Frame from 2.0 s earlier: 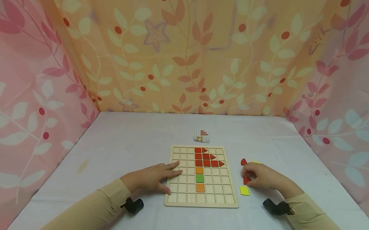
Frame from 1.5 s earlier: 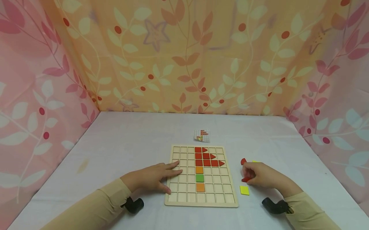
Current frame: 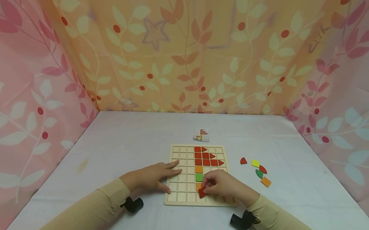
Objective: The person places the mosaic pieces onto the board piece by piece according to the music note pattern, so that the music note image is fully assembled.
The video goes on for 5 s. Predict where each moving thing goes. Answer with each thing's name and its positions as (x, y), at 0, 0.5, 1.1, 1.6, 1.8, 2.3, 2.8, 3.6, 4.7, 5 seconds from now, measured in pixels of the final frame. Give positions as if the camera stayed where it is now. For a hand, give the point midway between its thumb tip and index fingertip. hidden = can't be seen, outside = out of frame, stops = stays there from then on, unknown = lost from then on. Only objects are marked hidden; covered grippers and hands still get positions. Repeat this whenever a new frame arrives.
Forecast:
red quarter-circle tile: (243, 161) (243, 161) (243, 161) (243, 161) (243, 161) (243, 161) (244, 161) (244, 161) (211, 166) (198, 170)
right hand: (202, 192) (202, 197) (201, 196) (200, 197) (200, 197) (214, 181) (237, 164) (245, 163) (211, 166) (199, 172)

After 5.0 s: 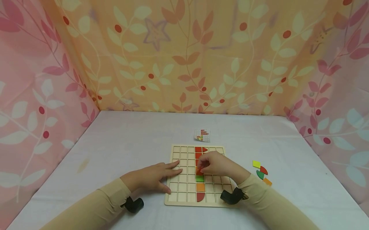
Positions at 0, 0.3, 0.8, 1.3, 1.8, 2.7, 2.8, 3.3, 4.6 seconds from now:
red quarter-circle tile: (199, 171) (189, 176) (184, 177) stops
right hand: (199, 172) (189, 175) (183, 175) (183, 177) (185, 175) (194, 168) (202, 165) (232, 156) (263, 171)

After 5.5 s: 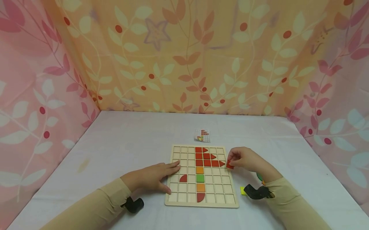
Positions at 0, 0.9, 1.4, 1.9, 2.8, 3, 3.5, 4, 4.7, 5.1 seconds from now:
red quarter-circle tile: (229, 165) (192, 175) (191, 178) stops
right hand: (229, 164) (191, 174) (190, 177) (190, 179) (199, 170) (209, 166) (236, 165) (262, 177) (267, 184) (266, 185)

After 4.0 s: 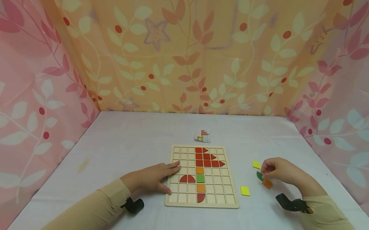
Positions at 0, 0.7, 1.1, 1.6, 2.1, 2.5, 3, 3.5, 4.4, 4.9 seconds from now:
orange square tile: (268, 183) (266, 182) (265, 183) (248, 172) (211, 170) (194, 177) (183, 185) (183, 188) stops
right hand: (262, 177) (267, 184) (266, 185) (247, 176) (211, 171) (193, 177) (183, 184) (182, 188) (219, 163) (249, 158)

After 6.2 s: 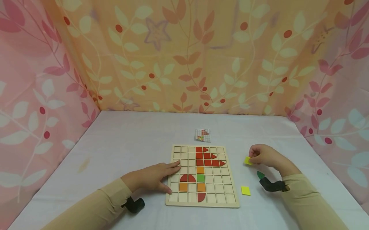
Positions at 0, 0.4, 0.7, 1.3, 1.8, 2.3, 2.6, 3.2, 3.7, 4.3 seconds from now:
yellow square tile: (248, 161) (222, 164) (204, 171) (192, 183) (192, 187) stops
right hand: (249, 161) (222, 164) (204, 171) (192, 183) (191, 187) (193, 186) (194, 184) (221, 169) (241, 178) (245, 192)

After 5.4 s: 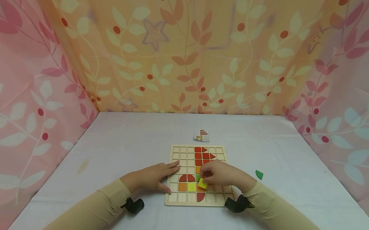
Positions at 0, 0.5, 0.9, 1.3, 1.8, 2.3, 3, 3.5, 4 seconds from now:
yellow square tile: (203, 183) (192, 190) (191, 196) stops
green quarter-circle tile: (259, 174) (259, 174) (259, 174) (259, 174) (259, 174) (259, 174) (259, 174) (258, 173) (242, 168)
right hand: (202, 183) (192, 189) (192, 195) (193, 196) (196, 188) (222, 167) (258, 171) (259, 176) (240, 168)

